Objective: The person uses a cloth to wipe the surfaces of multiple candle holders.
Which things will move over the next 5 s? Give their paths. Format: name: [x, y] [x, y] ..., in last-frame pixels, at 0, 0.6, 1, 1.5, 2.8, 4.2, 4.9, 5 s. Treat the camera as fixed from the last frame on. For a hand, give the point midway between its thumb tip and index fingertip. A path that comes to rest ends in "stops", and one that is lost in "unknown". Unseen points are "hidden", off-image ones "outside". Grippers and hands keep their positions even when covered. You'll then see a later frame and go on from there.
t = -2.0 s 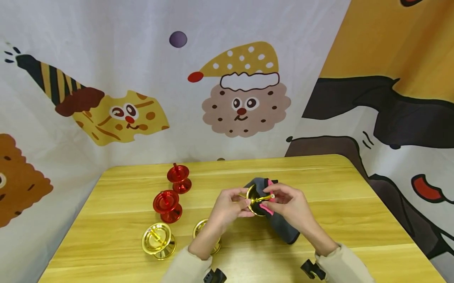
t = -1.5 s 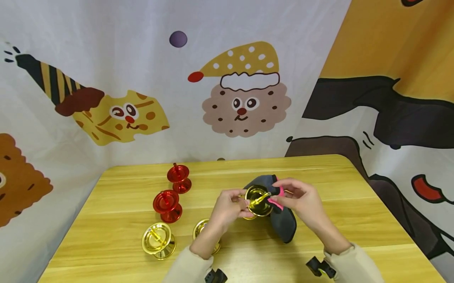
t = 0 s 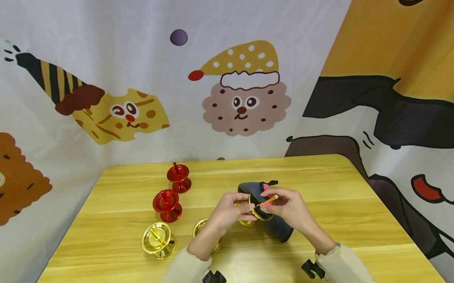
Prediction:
right hand: [263, 203] [274, 191] [270, 196] [269, 201] stops

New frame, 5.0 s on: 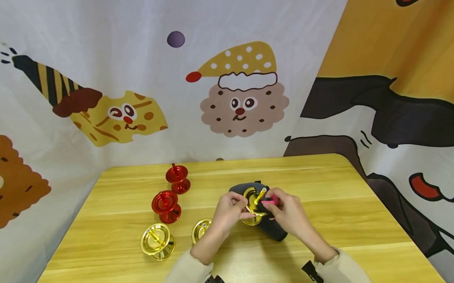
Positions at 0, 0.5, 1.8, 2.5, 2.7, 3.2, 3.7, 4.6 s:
gold candle holder: [253, 207] [245, 194] [257, 197] [255, 196] [255, 196] [255, 196] [254, 197] [253, 190]
left hand: [248, 200] [238, 187] [256, 201] [256, 201] [255, 201] [256, 201] [258, 202] [256, 194]
right hand: [266, 203] [280, 198] [273, 196] [270, 197] [270, 198] [271, 197] [268, 197] [264, 191]

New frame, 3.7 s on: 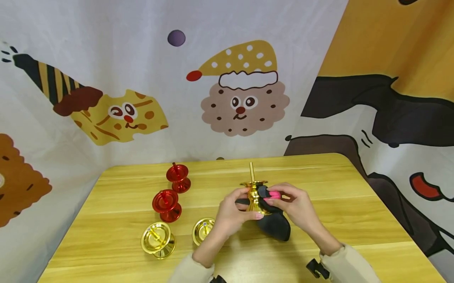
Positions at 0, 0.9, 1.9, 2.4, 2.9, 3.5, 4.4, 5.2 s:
left hand: [258, 201] [257, 193] [254, 193] [256, 194] [252, 194] [256, 196] [255, 198] [254, 199]

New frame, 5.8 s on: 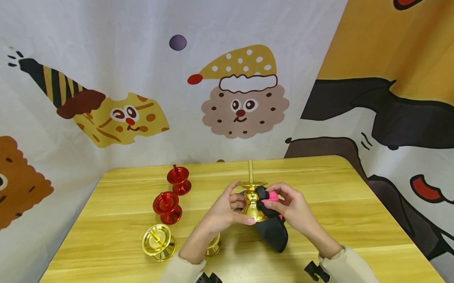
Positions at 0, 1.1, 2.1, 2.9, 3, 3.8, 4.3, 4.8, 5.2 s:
gold candle holder: [252, 200] [241, 195] [208, 185] [211, 181] [211, 179] stops
dark gray and pink cloth: [270, 222] [267, 221] [262, 216] stops
left hand: [249, 198] [231, 184] [200, 180] [203, 182] [204, 180] [186, 163] [140, 186] [147, 232] [149, 236]
right hand: [266, 199] [264, 203] [274, 206] [274, 207] [274, 207] stops

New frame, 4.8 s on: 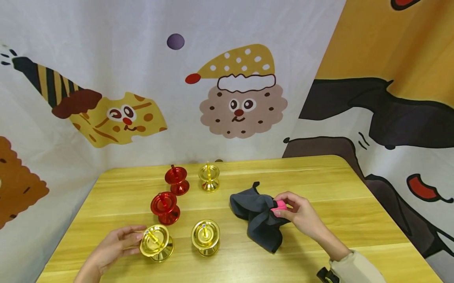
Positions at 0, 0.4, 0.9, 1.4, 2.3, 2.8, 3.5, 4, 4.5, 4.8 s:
gold candle holder: [157, 243] [156, 240] [160, 223] [195, 193] [247, 203] [248, 208] [250, 210] [251, 207] [247, 210] [247, 213]
dark gray and pink cloth: [260, 215] [260, 215] [260, 215] [259, 214] [266, 215] [264, 220] [265, 221] [271, 222] [269, 223] [267, 225]
left hand: [145, 233] [147, 237] [148, 218] [183, 188] [240, 197] [245, 199] [249, 202] [246, 205] [245, 198] [246, 200]
right hand: [276, 208] [276, 208] [275, 208] [272, 205] [262, 193] [254, 201] [256, 204] [266, 198] [260, 200] [255, 207]

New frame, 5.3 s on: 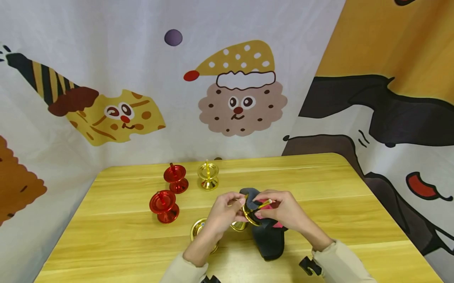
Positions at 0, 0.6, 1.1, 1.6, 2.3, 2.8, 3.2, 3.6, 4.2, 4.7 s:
gold candle holder: [248, 214] [249, 212] [246, 202] [244, 199] [243, 201] [247, 208] [247, 211] [246, 204] [250, 216] [245, 206]
left hand: [248, 201] [246, 204] [242, 198] [239, 196] [240, 196] [244, 202] [244, 203] [243, 203] [245, 206] [241, 203]
right hand: [255, 208] [266, 200] [260, 202] [262, 202] [256, 207] [262, 208] [261, 210] [260, 204] stops

